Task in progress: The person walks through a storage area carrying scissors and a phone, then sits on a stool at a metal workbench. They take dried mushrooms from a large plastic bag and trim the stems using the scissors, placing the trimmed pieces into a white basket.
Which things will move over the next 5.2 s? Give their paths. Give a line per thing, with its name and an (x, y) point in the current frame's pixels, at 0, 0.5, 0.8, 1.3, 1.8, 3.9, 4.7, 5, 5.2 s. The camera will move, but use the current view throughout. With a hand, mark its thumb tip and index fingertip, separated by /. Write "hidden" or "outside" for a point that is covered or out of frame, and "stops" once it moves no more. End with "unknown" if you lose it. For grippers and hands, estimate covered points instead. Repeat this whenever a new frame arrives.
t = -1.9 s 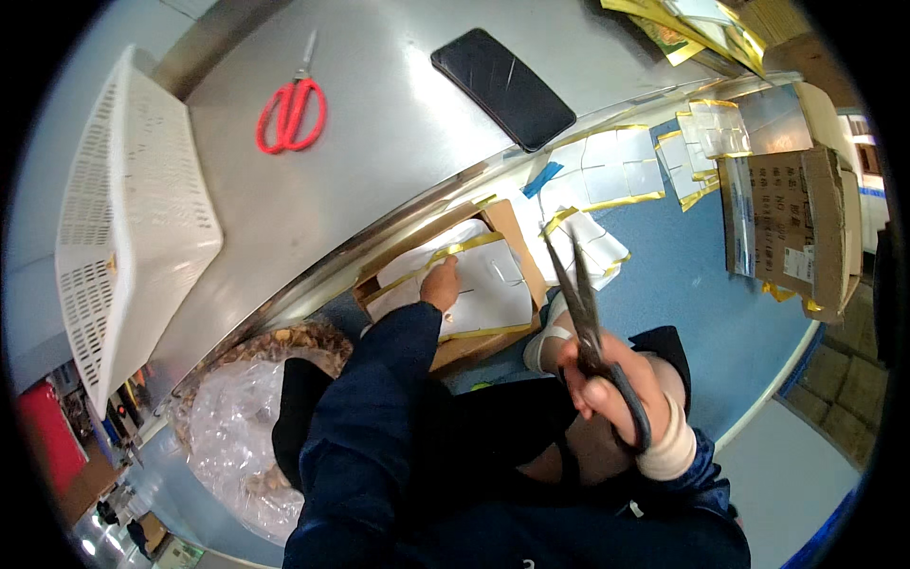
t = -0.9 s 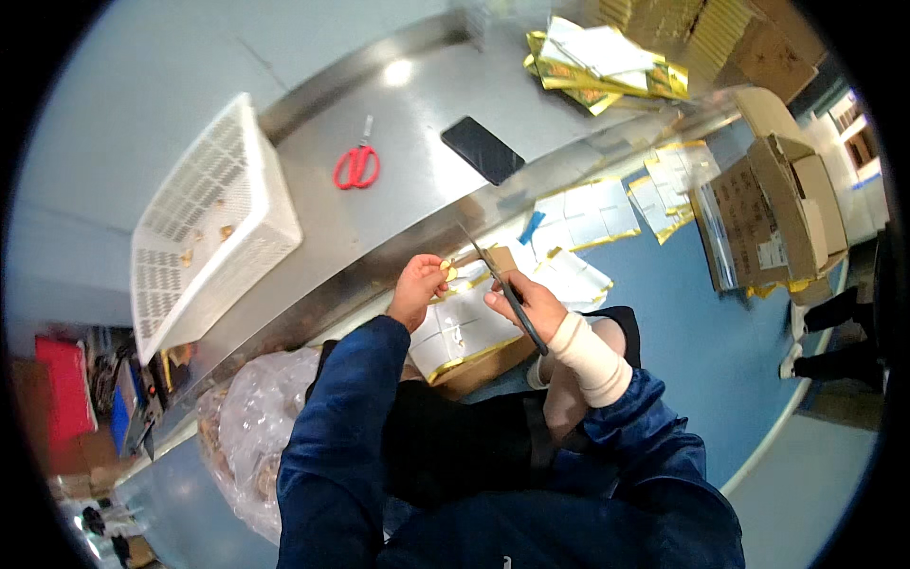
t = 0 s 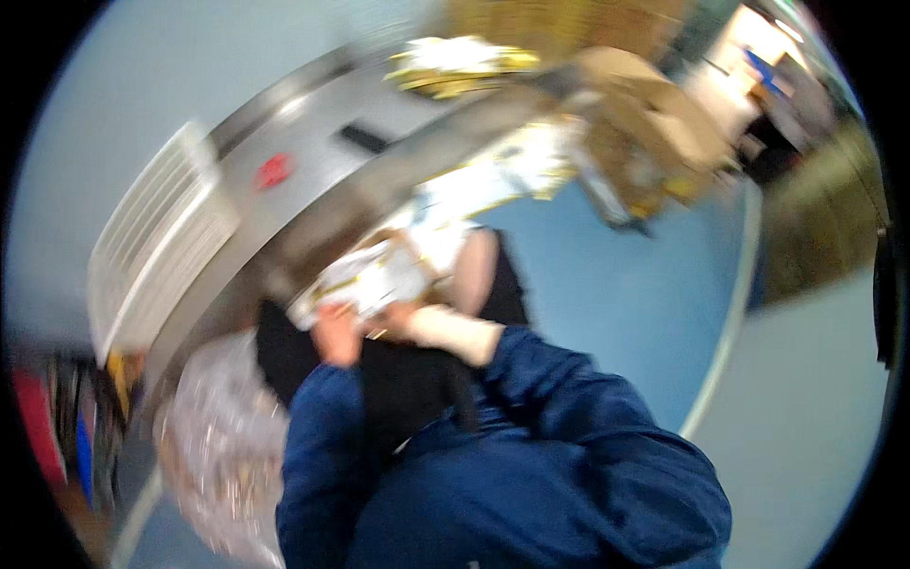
black scissors: (383, 269) (394, 282) (407, 282) (412, 272) (192, 420) (129, 355) (236, 229) (297, 198) (329, 198)
large clear plastic bag of mushrooms: (225, 441) (225, 441) (251, 455) (274, 452) (251, 472) (213, 453) stops
small mushroom piece: (272, 328) (251, 399) hidden hidden hidden hidden hidden hidden hidden
left hand: (350, 308)/(349, 305) (243, 395)/(244, 388) (299, 467)/(297, 460) (210, 487)/(209, 490) (193, 499)/(187, 500) (243, 460)/(228, 450) (277, 454)/(255, 451) (262, 463)/(246, 467) (262, 457)/(244, 458)
right hand: (367, 327)/(386, 322) (379, 280)/(394, 294) (391, 278)/(409, 289) (397, 279)/(404, 272) (206, 431)/(187, 413) (138, 384)/(126, 355) (228, 246)/(230, 224) (284, 209)/(286, 190) (313, 206)/(315, 189)

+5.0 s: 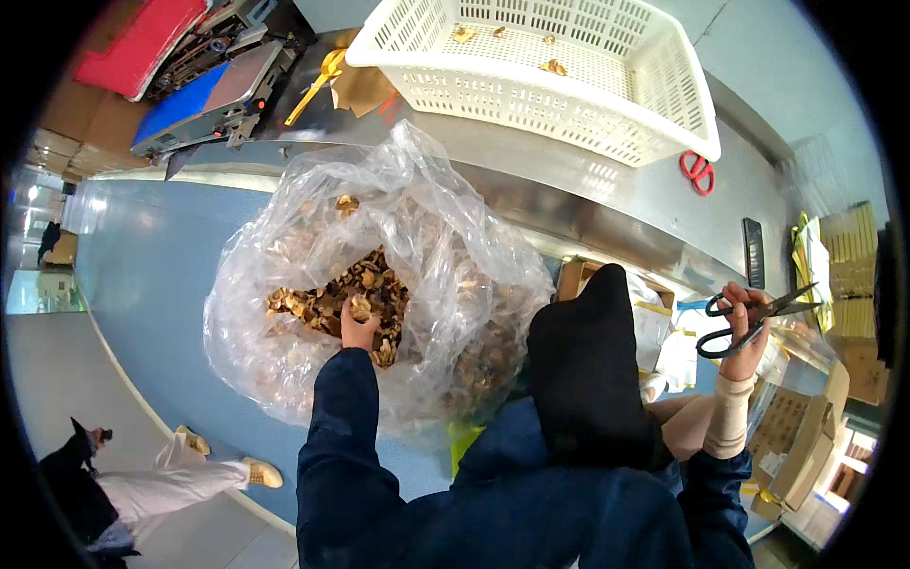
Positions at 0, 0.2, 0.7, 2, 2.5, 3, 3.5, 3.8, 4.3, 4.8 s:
black scissors: (752, 316) (754, 342) (740, 373) (749, 334) (758, 341) (714, 331) (677, 355) (664, 355) (636, 366) (637, 356)
handful of dried mushrooms: (360, 307) (383, 308) (333, 323) (701, 332) (695, 328) (682, 347) (646, 341) (633, 347) (611, 356) (695, 288)
left hand: (378, 317)/(355, 299) (393, 324)/(371, 299) (336, 320)/(329, 304) (696, 296)/(710, 315) (694, 297)/(705, 310) (692, 323)/(695, 316) (659, 323)/(660, 318) (649, 331)/(648, 327) (630, 343)/(628, 345) (703, 261)/(703, 261)
right hand: (740, 305)/(748, 286) (745, 329)/(751, 314) (734, 362)/(738, 354) (735, 334)/(740, 320) (746, 339)/(754, 325) (709, 342)/(727, 320) (670, 365)/(672, 347) (658, 362)/(656, 354) (631, 369)/(633, 368) (633, 360)/(639, 360)

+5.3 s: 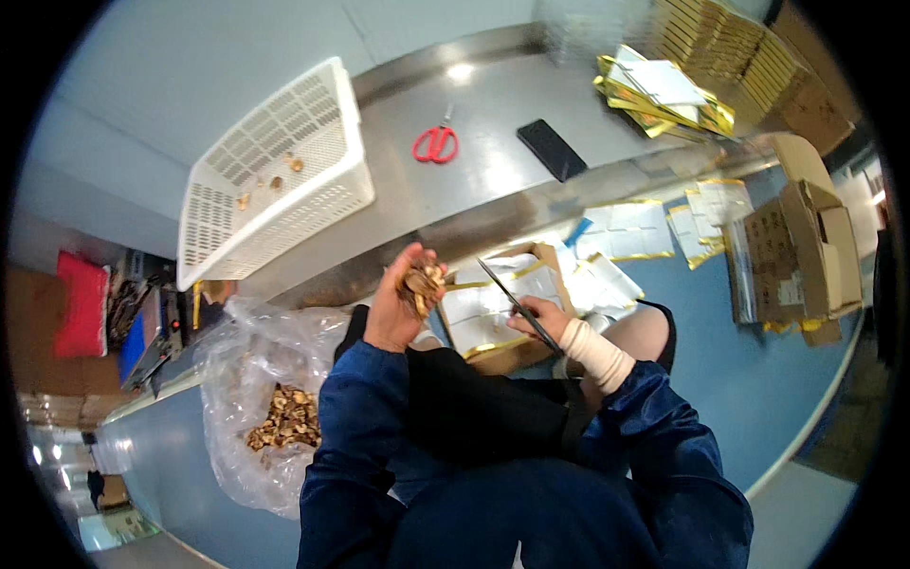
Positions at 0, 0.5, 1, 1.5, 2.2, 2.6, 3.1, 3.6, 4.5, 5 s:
black scissors: (518, 304) (511, 301) (528, 283) (514, 299) (509, 335) (507, 343) (511, 346) (530, 322) (483, 400) (493, 400)
handful of dried mushrooms: (422, 286) (490, 332) (498, 327) (483, 319) (485, 331) (486, 342) (484, 342) (269, 162) (366, 291) (368, 287)
left hand: (401, 255)/(418, 247) (489, 307)/(497, 302) (503, 314)/(511, 294) (486, 304)/(489, 289) (492, 318)/(488, 314) (495, 331)/(491, 329) (492, 332)/(490, 330) (284, 180)/(277, 152) (360, 263)/(356, 262) (361, 262)/(361, 260)
right hand: (508, 322)/(516, 317) (501, 314)/(506, 293) (515, 293)/(513, 288) (508, 316)/(518, 292) (499, 341)/(517, 334) (495, 348)/(513, 345) (497, 347)/(514, 359) (530, 331)/(541, 327) (492, 402)/(485, 390) (493, 404)/(493, 397)

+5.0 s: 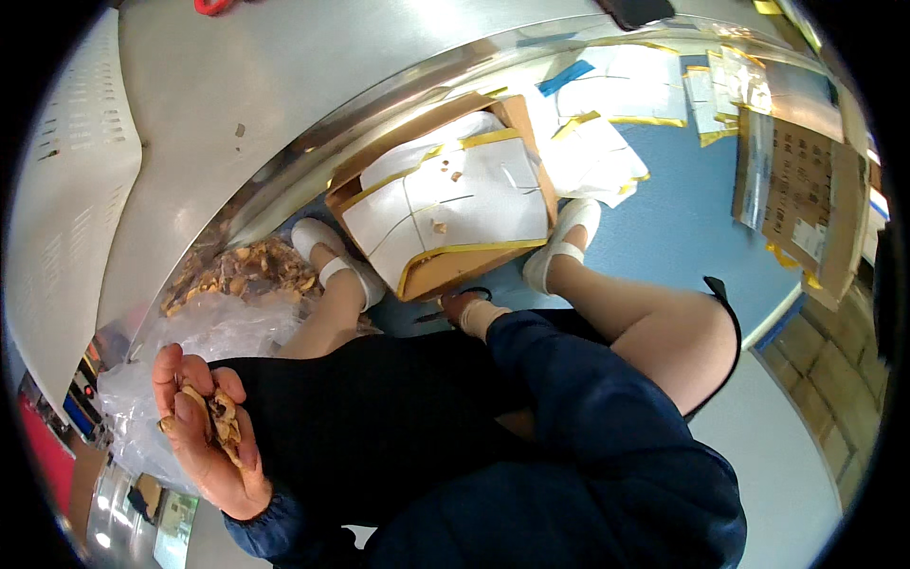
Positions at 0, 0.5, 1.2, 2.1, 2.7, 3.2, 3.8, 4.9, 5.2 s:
black scissors: (449, 307) (501, 291) (493, 429) (486, 357) (464, 342) (485, 298) (519, 336) (507, 315) (504, 334)
handful of dried mushrooms: (216, 420) (272, 408) (453, 452) (412, 363) (438, 348) (72, 375) (461, 382) (461, 366) (466, 372)
left hand: (173, 391)/(175, 346) (232, 386)/(223, 353) (479, 454)/(485, 413) (403, 353)/(405, 351) (440, 340)/(430, 330) (53, 401)/(51, 363) (455, 362)/(446, 330) (452, 355)/(448, 341) (457, 358)/(456, 351)
right hand: (450, 315)/(448, 301) (506, 292)/(503, 272) (488, 459)/(465, 429) (472, 405)/(495, 326) (460, 371)/(487, 332) (474, 326)/(497, 297) (485, 373)/(489, 341) (485, 346)/(490, 318) (492, 363)/(486, 338)

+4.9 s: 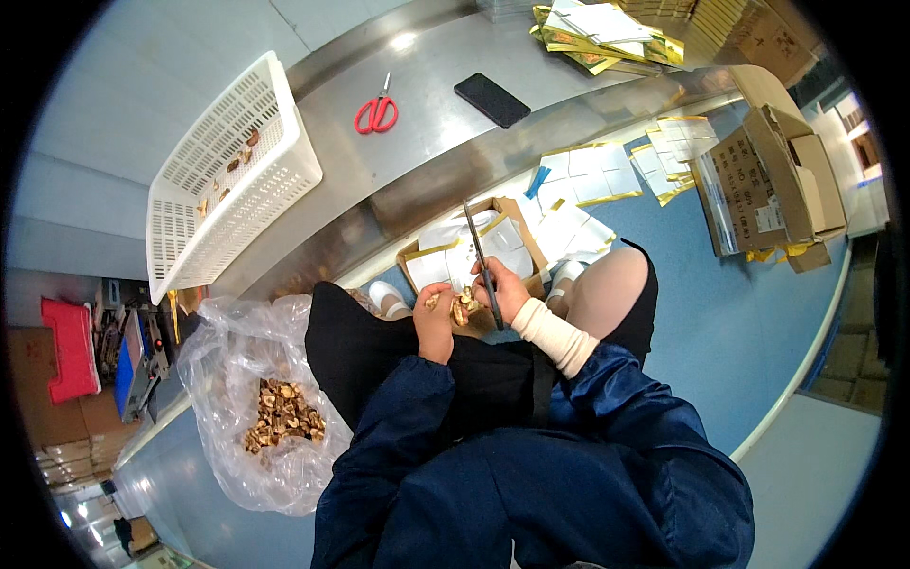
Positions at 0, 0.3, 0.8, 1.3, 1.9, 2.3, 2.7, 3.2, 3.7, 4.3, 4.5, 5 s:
black scissors: (483, 270) (481, 276) (499, 259) (475, 300) (479, 319) (476, 318) (477, 310) (463, 306) (467, 315) (478, 286) (473, 289) (485, 273)
handful of dried mushrooms: (459, 306) (459, 300) (446, 298) (432, 306) (447, 309) (447, 310) (440, 305) (435, 314) (446, 315) (445, 291) (449, 284) (464, 300)
left hand: (452, 292)/(451, 286) (453, 285)/(452, 281) (454, 293)/(457, 285) (442, 288)/(439, 288) (457, 301)/(448, 295) (456, 301)/(451, 298) (451, 297)/(448, 297) (426, 292)/(428, 293) (438, 298)/(438, 301) (433, 284)/(440, 277) (435, 285)/(443, 269) (429, 275)/(471, 277)
right hand: (473, 291)/(475, 274) (476, 297)/(471, 281) (484, 281)/(485, 262) (467, 320)/(487, 296) (468, 325)/(487, 322) (464, 324)/(481, 319) (468, 320)/(490, 315) (460, 327)/(478, 304) (464, 326)/(485, 319) (461, 295)/(471, 296) (460, 304)/(465, 291) (468, 288)/(478, 268)

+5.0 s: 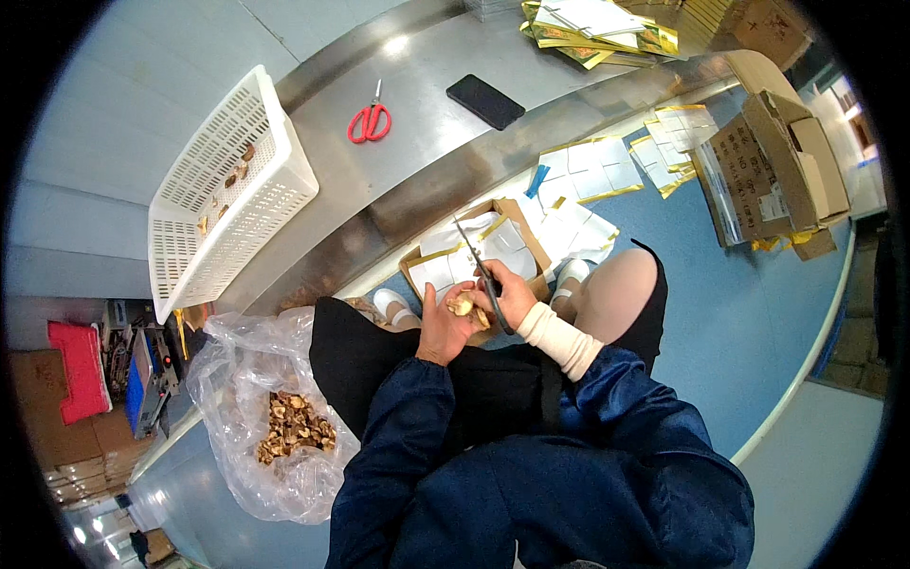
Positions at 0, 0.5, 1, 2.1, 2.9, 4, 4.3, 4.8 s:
black scissors: (486, 279) (495, 270) (490, 280) (480, 312) (496, 289) (545, 282) (543, 279) (492, 284)
handful of dried mushrooms: (466, 307) (472, 308) (456, 304) (456, 314) (205, 171) (233, 184) stops
tan dried mushroom slice: hidden hidden hidden hidden hidden hidden (323, 424) (283, 414)
left hand: (431, 284)/(472, 283) (448, 285)/(477, 285) (444, 291)/(453, 283) (449, 297)/(457, 302) (159, 190)/(175, 176) (322, 406)/(307, 407) (331, 423)/(327, 421) (274, 428)/(266, 408)
right hand: (470, 295)/(479, 275) (478, 285)/(480, 272) (472, 295)/(484, 284) (470, 325)/(488, 316) (478, 292)/(491, 295) (533, 287)/(544, 289) (530, 283)/(542, 283) (474, 284)/(482, 287)

